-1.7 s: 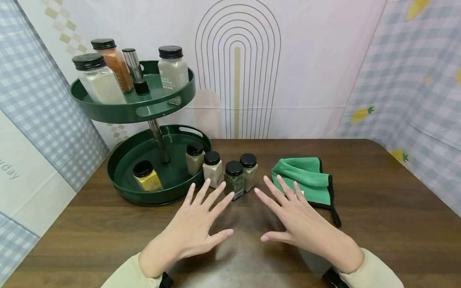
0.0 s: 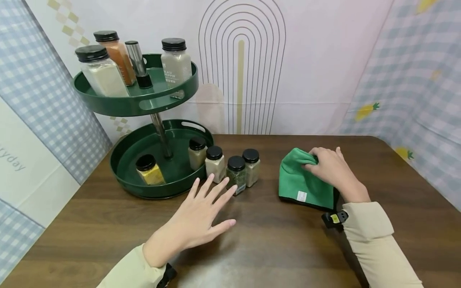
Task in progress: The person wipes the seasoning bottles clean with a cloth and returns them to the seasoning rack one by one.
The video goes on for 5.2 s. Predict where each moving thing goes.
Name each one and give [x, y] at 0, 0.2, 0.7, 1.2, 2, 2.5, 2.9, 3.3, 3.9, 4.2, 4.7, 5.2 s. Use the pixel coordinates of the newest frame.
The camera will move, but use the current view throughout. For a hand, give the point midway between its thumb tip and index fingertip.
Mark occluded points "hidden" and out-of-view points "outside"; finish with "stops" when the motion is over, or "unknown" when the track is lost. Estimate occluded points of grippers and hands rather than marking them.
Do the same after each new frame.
green cloth with black trim: [304, 180] [301, 174] [298, 182] [282, 201] [277, 214] [277, 213] [273, 212] [274, 185] [247, 177] [251, 180] [260, 180] [274, 178]
black-lidded jar of green herbs: [236, 175] [236, 175] [236, 175] [236, 175] [236, 175] [236, 174] [237, 176] [229, 177] [237, 205] [240, 208] [242, 205] [247, 206]
right hand: [307, 162] [306, 156] [298, 157] [283, 180] [269, 199] [274, 198] [270, 200] [277, 178] [252, 180] [260, 181] [268, 178] [277, 176]

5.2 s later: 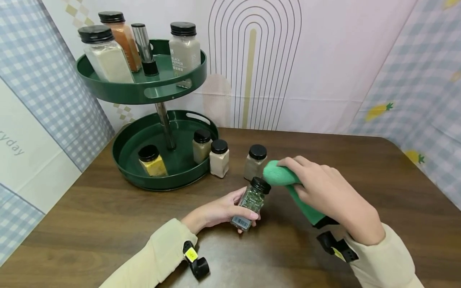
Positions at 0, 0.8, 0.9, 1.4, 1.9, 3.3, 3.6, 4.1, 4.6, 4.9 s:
green cloth with black trim: [286, 178] [278, 188] [281, 189] [274, 180] [275, 181] [269, 179] [274, 179] [283, 173] [269, 176] [274, 177]
left hand: [260, 205] [264, 212] [264, 212] [262, 207] [261, 205] [260, 200] [259, 197] stops
right hand: [285, 174] [280, 180] [283, 181] [278, 176] [280, 177] [276, 176] [282, 176] [288, 170] [275, 173] [281, 174]

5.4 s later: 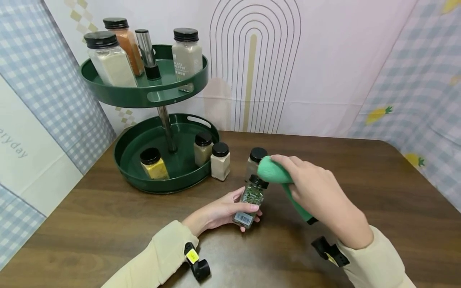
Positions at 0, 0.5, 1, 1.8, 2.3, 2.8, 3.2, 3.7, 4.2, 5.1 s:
green cloth with black trim: [276, 174] [273, 181] [264, 173] [269, 183] [272, 173] [265, 177] [272, 177] [264, 174] [259, 179] [278, 198]
black-lidded jar of green herbs: [251, 201] [250, 204] [249, 204] [256, 211] [252, 202] [254, 205] [253, 203] [252, 197] [258, 199] [252, 194]
left hand: [260, 199] [260, 200] [260, 198] [264, 208] [258, 197] [256, 196] [255, 196] [252, 187] [253, 186] [249, 179]
right hand: [282, 171] [285, 181] [273, 172] [277, 180] [274, 172] [272, 176] [280, 176] [271, 174] [264, 183] [284, 196]

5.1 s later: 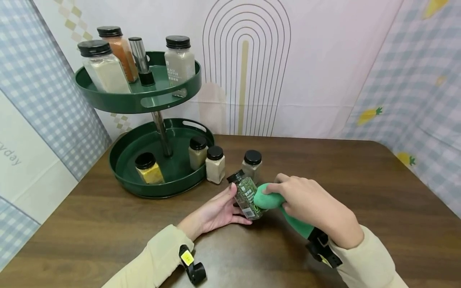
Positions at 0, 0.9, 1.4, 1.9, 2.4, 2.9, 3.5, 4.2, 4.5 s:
green cloth with black trim: [272, 199] [252, 183] [258, 196] [271, 199] [243, 189] [248, 205] [252, 225] [258, 174] [249, 178]
black-lidded jar of green herbs: [246, 196] [249, 204] [240, 193] [243, 193] [248, 206] [240, 181] [244, 188] [250, 197] [249, 201]
right hand: [277, 197] [260, 188] [268, 197] [280, 194] [253, 185] [260, 198] [261, 210] [268, 174] [259, 183]

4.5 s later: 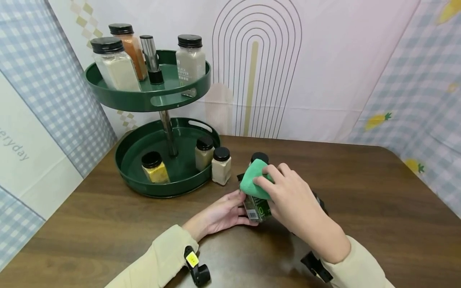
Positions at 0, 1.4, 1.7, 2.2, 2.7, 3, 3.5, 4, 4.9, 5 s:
green cloth with black trim: [256, 181] [252, 186] [254, 197] [261, 212] [279, 197] [262, 180] [265, 194] [280, 213] [261, 187] [261, 192]
black-lidded jar of green herbs: [255, 203] [254, 209] [248, 185] [251, 191] [252, 194] [256, 202] [248, 197] [252, 196] [252, 204] [251, 202]
right hand: [267, 186] [263, 191] [265, 202] [274, 214] [285, 196] [271, 181] [275, 198] [288, 209] [273, 192] [273, 196]

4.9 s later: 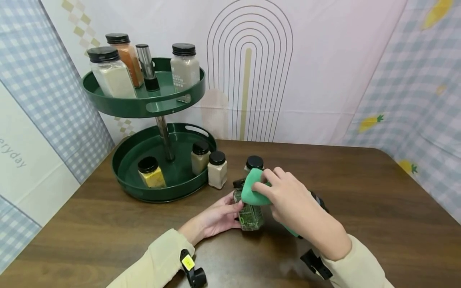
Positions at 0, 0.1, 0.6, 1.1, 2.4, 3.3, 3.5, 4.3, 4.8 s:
green cloth with black trim: [256, 190] [256, 194] [272, 212] [257, 183] [270, 205] [263, 185] [264, 186] [270, 207] [267, 181]
black-lidded jar of green herbs: [248, 206] [246, 204] [246, 198] [251, 203] [247, 199] [253, 208] [254, 208] [246, 196] [250, 200]
right hand: [267, 194] [267, 198] [279, 208] [267, 186] [279, 204] [271, 186] [272, 188] [279, 203] [274, 184]

